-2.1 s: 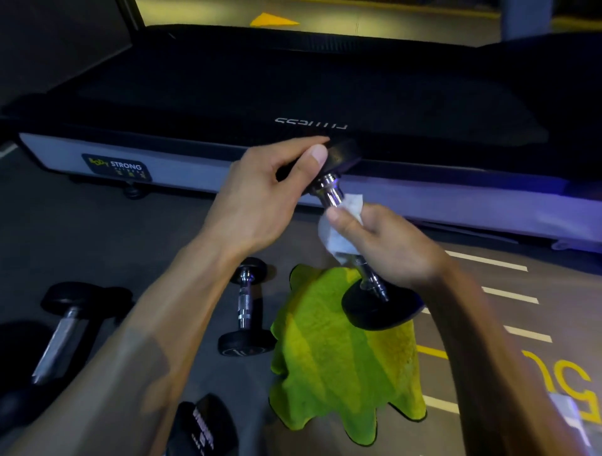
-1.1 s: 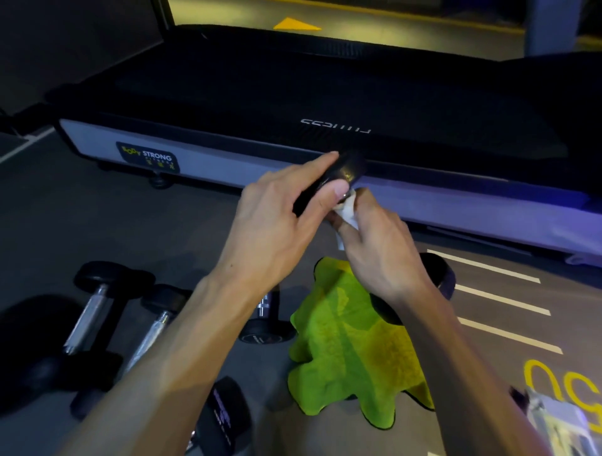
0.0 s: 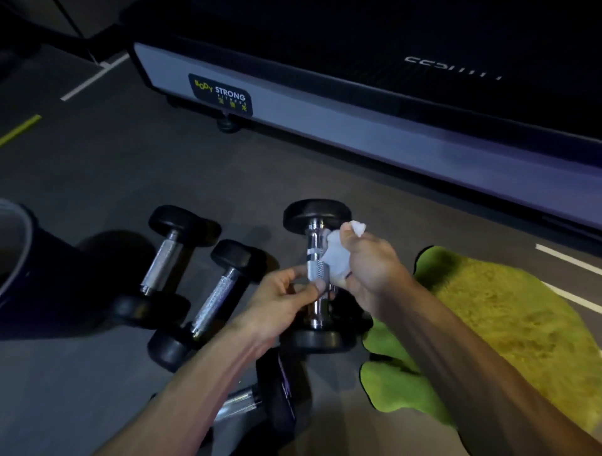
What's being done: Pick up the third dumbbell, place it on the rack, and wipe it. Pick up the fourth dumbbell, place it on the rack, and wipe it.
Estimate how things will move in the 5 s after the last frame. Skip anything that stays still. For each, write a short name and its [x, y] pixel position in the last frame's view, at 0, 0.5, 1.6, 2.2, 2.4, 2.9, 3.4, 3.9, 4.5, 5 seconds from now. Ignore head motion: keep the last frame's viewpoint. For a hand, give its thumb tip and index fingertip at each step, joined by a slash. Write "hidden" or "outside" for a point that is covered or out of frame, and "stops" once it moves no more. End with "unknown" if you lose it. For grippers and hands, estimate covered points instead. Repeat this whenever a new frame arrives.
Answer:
small black dumbbell with chrome handle: [318, 273] [299, 225] [307, 243] stops
medium round black dumbbell: [213, 304] [213, 304] [213, 304] [210, 307] [212, 306] [216, 308] [304, 249] outside outside outside
white wet wipe: [339, 250] [375, 177] [314, 271] [272, 341] [278, 331] [287, 330] [486, 279] outside outside outside
left hand: [324, 285]/[325, 276] [306, 234]/[301, 229] [289, 279]/[297, 272] [224, 290]/[219, 290] [236, 274]/[226, 275] [236, 278]/[236, 281] [310, 178]/[317, 166] outside outside outside
right hand: [343, 226]/[328, 238] [393, 158]/[377, 165] [318, 254]/[304, 269] [280, 322]/[270, 327] [285, 312]/[276, 319] [298, 311]/[286, 319] [531, 272]/[476, 256] outside outside [591, 331]/[579, 314]

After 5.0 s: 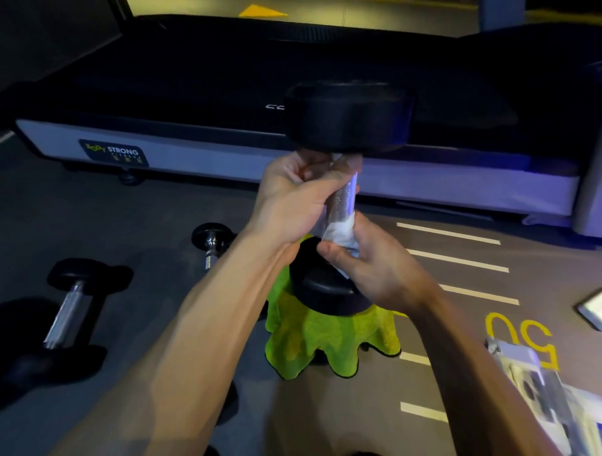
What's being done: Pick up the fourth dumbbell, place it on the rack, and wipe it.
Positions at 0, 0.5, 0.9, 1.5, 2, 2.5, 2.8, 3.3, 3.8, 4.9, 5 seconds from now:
medium round black dumbbell: [340, 205] [347, 195] [377, 205] [381, 200] [375, 192] [376, 189] [376, 189] [379, 187] [383, 188] [388, 192] [386, 192]
white wet wipe: [341, 235] [343, 230] [357, 236] [362, 196] [366, 210] [365, 207] [366, 206] [381, 238] [359, 231] [384, 175] [369, 164]
left hand: [352, 166]/[345, 166] [325, 155]/[319, 146] [353, 125]/[372, 81] [362, 107]/[369, 73] [362, 92]/[365, 64] [360, 92]/[360, 62] [365, 92]/[364, 61] [359, 94]/[358, 63] [358, 96]/[358, 61] [366, 96]/[365, 61] [372, 96]/[369, 59]
right hand: [316, 241]/[324, 237] [327, 217]/[332, 219] [347, 228]/[365, 250] [351, 179]/[346, 193] [352, 221]/[372, 215] [330, 198]/[348, 215] [349, 199]/[377, 202] [399, 214]/[377, 215] [361, 226]/[362, 233] [393, 170]/[396, 214] [388, 143]/[369, 164]

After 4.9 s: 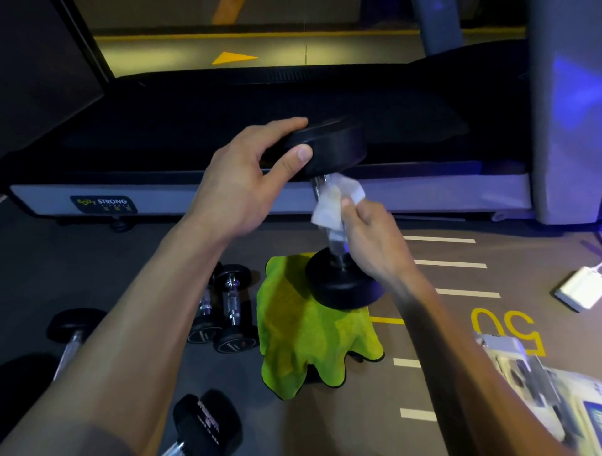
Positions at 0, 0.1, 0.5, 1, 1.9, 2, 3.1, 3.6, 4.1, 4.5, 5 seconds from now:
medium round black dumbbell: [333, 216] [334, 216] [326, 210] [331, 218] [326, 213] [323, 214] [318, 213] [327, 214] [332, 215] [334, 215] [336, 219]
white wet wipe: [335, 200] [320, 193] [319, 229] [329, 195] [324, 200] [321, 200] [338, 237] [348, 240] [362, 239] [351, 244] [350, 192]
left hand: [302, 144]/[301, 116] [306, 144]/[303, 114] [299, 143]/[295, 115] [304, 146]/[302, 117] [298, 138]/[293, 116] [290, 139]/[286, 117] [284, 140]/[280, 118] [302, 139]/[297, 113] [311, 142]/[307, 114] [314, 143]/[311, 116] [313, 146]/[311, 121]
right hand: [343, 195]/[349, 232] [332, 175]/[321, 193] [327, 237]/[334, 228] [326, 182]/[310, 190] [326, 178]/[312, 220] [322, 178]/[311, 220] [325, 252]/[334, 242] [337, 258]/[338, 248] [362, 259]/[348, 257] [339, 257]/[340, 254] [340, 175]/[321, 195]

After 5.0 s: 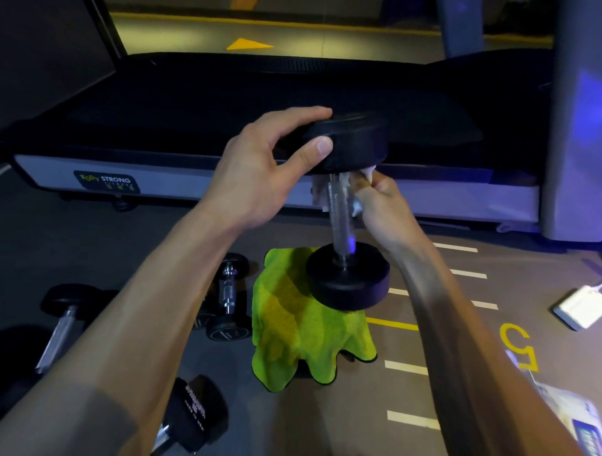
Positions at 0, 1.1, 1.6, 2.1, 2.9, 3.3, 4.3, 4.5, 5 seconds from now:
medium round black dumbbell: [341, 214] [337, 211] [334, 213] [329, 210] [309, 207] [245, 213] [112, 324] [126, 323] [137, 314]
white wet wipe: [357, 188] [337, 183] [340, 181] [342, 198] [321, 217] [259, 218] [124, 326] [139, 329] [138, 307]
left hand: [324, 136]/[324, 110] [326, 134]/[324, 106] [321, 136]/[318, 107] [312, 135]/[310, 108] [271, 143]/[273, 120] [202, 182]/[192, 158] [114, 281]/[108, 270] [119, 288]/[115, 280] [42, 319]/[34, 323]
right hand: [348, 170]/[327, 189] [319, 178]/[337, 189] [330, 180]/[324, 199] [329, 200]/[327, 201] [301, 214]/[314, 234] [237, 225]/[267, 236] [114, 334]/[108, 336] [131, 328]/[128, 334] [130, 303]/[136, 316]

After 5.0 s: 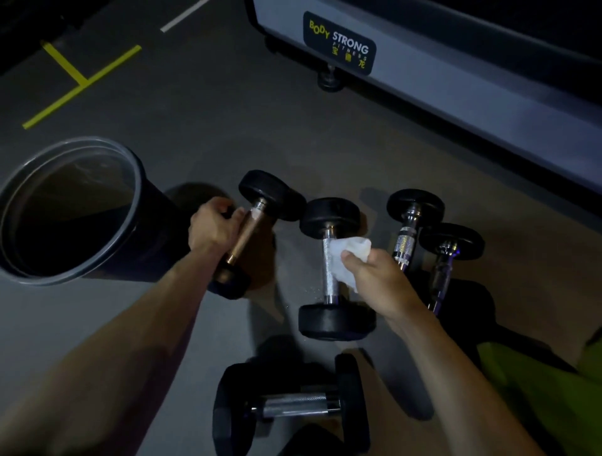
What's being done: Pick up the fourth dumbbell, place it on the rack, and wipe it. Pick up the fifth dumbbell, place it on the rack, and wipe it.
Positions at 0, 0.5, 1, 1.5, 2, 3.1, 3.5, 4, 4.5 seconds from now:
medium round black dumbbell: [245, 234] [245, 234] [245, 243] [354, 254] hidden hidden hidden outside hidden
white wet wipe: [347, 258] [346, 260] [365, 272] outside hidden outside outside outside outside
left hand: [243, 207]/[233, 205] [262, 203]/[262, 219] [259, 211]/[265, 221] [372, 207]/[398, 194] unknown
right hand: [343, 251]/[338, 265] [345, 255]/[339, 268] [360, 260]/[357, 274] outside unknown

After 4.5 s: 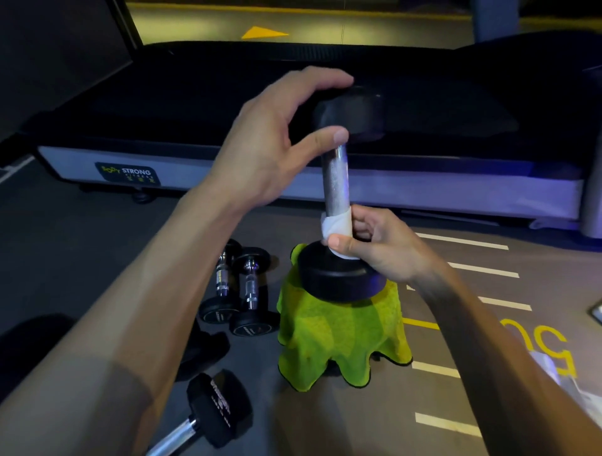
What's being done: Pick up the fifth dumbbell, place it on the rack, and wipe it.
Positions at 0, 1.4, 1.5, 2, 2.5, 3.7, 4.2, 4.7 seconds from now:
medium round black dumbbell: [337, 193] [349, 200] [349, 202] [352, 202] [349, 202] [364, 203] [359, 201] [351, 193]
white wet wipe: [338, 228] [361, 183] [353, 173] [351, 179] [370, 199] hidden [361, 176] [376, 198]
left hand: [342, 132]/[338, 86] [367, 129]/[361, 81] [371, 130]/[364, 81] [377, 133]/[370, 81] [370, 130]/[362, 80] [406, 133]/[407, 78] [383, 128]/[380, 80] [362, 130]/[359, 82]
right hand: [329, 241]/[324, 225] [366, 196]/[349, 176] [363, 185]/[347, 164] [367, 184]/[341, 169] [379, 219]/[353, 195] [360, 193]/[351, 194] [367, 191]/[342, 180] [380, 190]/[367, 199]

